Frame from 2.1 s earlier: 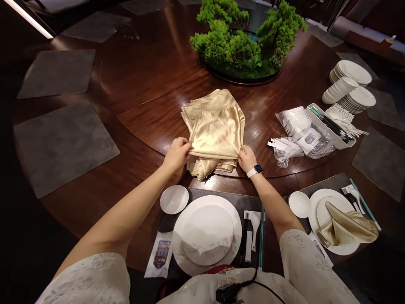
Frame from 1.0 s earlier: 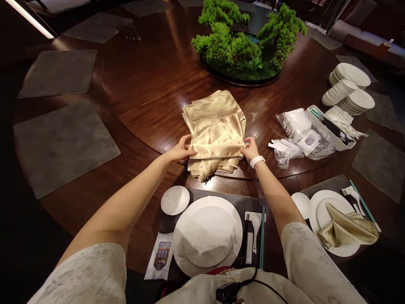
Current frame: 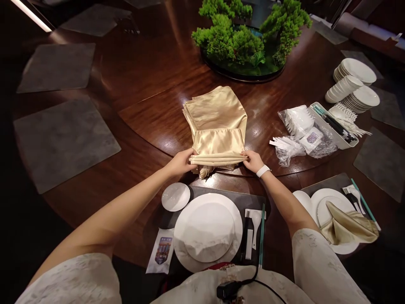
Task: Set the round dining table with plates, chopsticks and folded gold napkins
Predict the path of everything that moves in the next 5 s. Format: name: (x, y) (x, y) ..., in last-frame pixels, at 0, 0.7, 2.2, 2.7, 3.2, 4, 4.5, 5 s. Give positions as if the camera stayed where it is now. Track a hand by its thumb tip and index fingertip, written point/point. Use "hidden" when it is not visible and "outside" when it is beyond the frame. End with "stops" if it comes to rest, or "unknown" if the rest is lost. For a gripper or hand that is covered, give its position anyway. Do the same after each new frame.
gold satin napkin: (218, 148) (218, 144) (216, 142) (237, 168) (254, 173) (251, 161) (254, 159) (255, 165)
left hand: (197, 165)/(197, 159) (202, 154)/(204, 151) (202, 142)/(203, 135) (244, 143)/(244, 138) (264, 162)/(266, 161) unknown
right hand: (244, 160)/(241, 158) (236, 146)/(235, 147) (231, 151)/(229, 146) (258, 182)/(250, 169) (268, 183)/(262, 176) (261, 158)/(263, 159) (264, 156)/(265, 157) (260, 159)/(254, 149)

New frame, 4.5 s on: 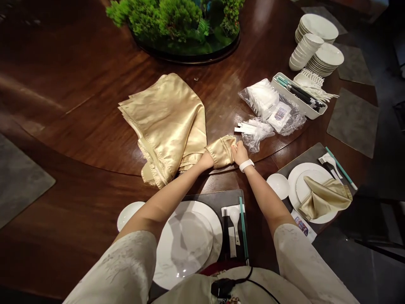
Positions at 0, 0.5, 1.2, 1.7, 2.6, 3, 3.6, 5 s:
gold satin napkin: (222, 151) (227, 158) (227, 150) (228, 155) (231, 150) (231, 147) (209, 231) (199, 220)
left hand: (225, 149)/(224, 140) (225, 147)/(225, 140) (219, 158)/(222, 157) (222, 165)/(226, 164) (223, 146)/(219, 146) (221, 149)/(220, 141) (180, 229)/(194, 225) (153, 247)/(159, 232)
right hand: (232, 146)/(234, 146) (229, 150)/(222, 140) (235, 149)/(230, 147) (235, 166)/(229, 154) (237, 162)/(232, 156) (234, 157)/(231, 155) (202, 274)/(202, 250) (212, 240)/(209, 238)

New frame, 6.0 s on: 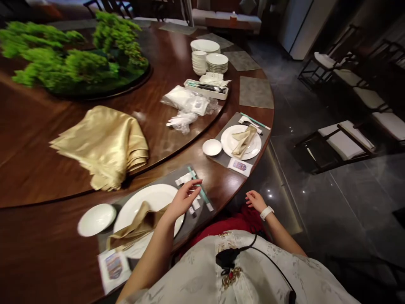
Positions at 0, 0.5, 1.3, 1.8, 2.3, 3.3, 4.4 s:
large white plate: (205, 45) (205, 45) (205, 45) (205, 41) (219, 51) (246, 71) (253, 90)
small white plate: (217, 58) (217, 58) (217, 58) (217, 58) (214, 61) (255, 88) (258, 90)
left hand: (201, 188)/(201, 182) (275, 139)/(271, 139) (270, 90)/(268, 93) (235, 67)/(227, 76) (218, 70)/(215, 78) (259, 97)/(259, 98) (262, 95)/(262, 98)
right hand: (245, 195)/(246, 197) (289, 151)/(288, 154) (259, 76)/(259, 81) (213, 45)/(218, 50) unknown

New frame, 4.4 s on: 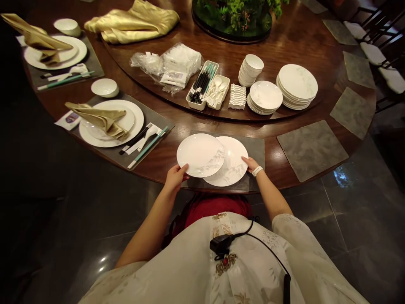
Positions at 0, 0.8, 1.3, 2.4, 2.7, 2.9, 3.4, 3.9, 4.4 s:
small white plate: (201, 155) (222, 160) (223, 160) (219, 159) stops
large white plate: (298, 82) (298, 82) (298, 82) (295, 85) (295, 86) (297, 87) (317, 98) (324, 145) (318, 148)
small white plate: (266, 95) (266, 95) (266, 95) (264, 97) (266, 98) (266, 96) (276, 97) (289, 137) (303, 145)
left hand: (190, 164)/(188, 166) (212, 166)/(209, 168) (209, 166)/(204, 161) (249, 99)/(241, 101) (256, 110)/(245, 112) (255, 107)/(245, 109) (263, 116)/(262, 113) (275, 150)/(274, 148) (291, 159)/(290, 158)
right hand: (240, 156)/(239, 158) (243, 162)/(245, 163) (245, 163)/(247, 162) unknown

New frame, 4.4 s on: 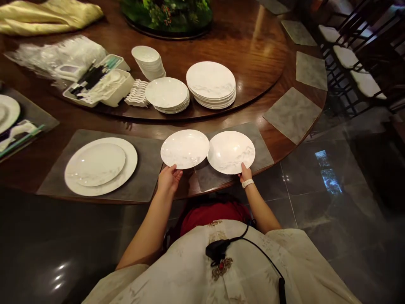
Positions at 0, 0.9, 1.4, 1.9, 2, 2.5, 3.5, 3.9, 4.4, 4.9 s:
small white plate: (185, 149) (226, 149) (233, 150) (231, 152) stops
white chopstick rest: hidden hidden hidden hidden hidden hidden hidden (131, 110) (148, 147) (153, 153)
white chopstick rest: hidden hidden hidden hidden hidden hidden hidden (132, 109) (155, 142) (187, 144)
left hand: (177, 165)/(175, 163) (227, 164)/(223, 162) (233, 168)/(235, 166) (234, 167)/(234, 166) (236, 166)/(236, 167) (209, 155)/(209, 157) (152, 172)/(157, 173) (134, 155)/(138, 155) (147, 146)/(149, 149) (156, 153)/(153, 156)
right hand: (241, 162)/(240, 162) (236, 171)/(236, 175) (236, 171)/(236, 176) (243, 160)/(243, 162) (243, 160)/(243, 162) (251, 152)/(251, 152) (132, 99)/(133, 97) (135, 111)/(135, 110) (150, 139)/(160, 142) (184, 141)/(191, 145)

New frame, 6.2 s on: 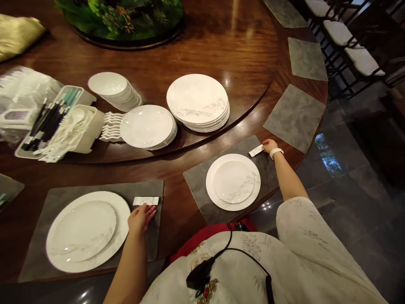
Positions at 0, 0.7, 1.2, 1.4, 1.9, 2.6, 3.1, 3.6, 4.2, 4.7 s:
white ceramic spoon: hidden hidden hidden hidden (72, 185) (120, 228) (139, 209) (145, 207) (143, 212) (143, 212)
white ceramic spoon: hidden hidden hidden hidden (87, 182) (162, 217) (169, 244) (173, 234) (166, 257) (243, 181)
left hand: (147, 204)/(146, 207) (64, 175)/(60, 174) (54, 150)/(48, 151) (42, 144)/(31, 143) (53, 201)/(47, 208) (139, 240)/(133, 245) (147, 221)/(144, 224) (149, 218)/(146, 220) (139, 201)/(145, 192) (127, 208)/(119, 201)
right hand: (262, 148)/(261, 144) (253, 146)/(255, 143) (223, 155)/(229, 154) (211, 158)/(219, 157) (122, 198)/(135, 180) (147, 201)/(162, 199) (160, 246)/(166, 230) (157, 237)/(166, 220) (165, 273)/(169, 249) (238, 183)/(241, 174)

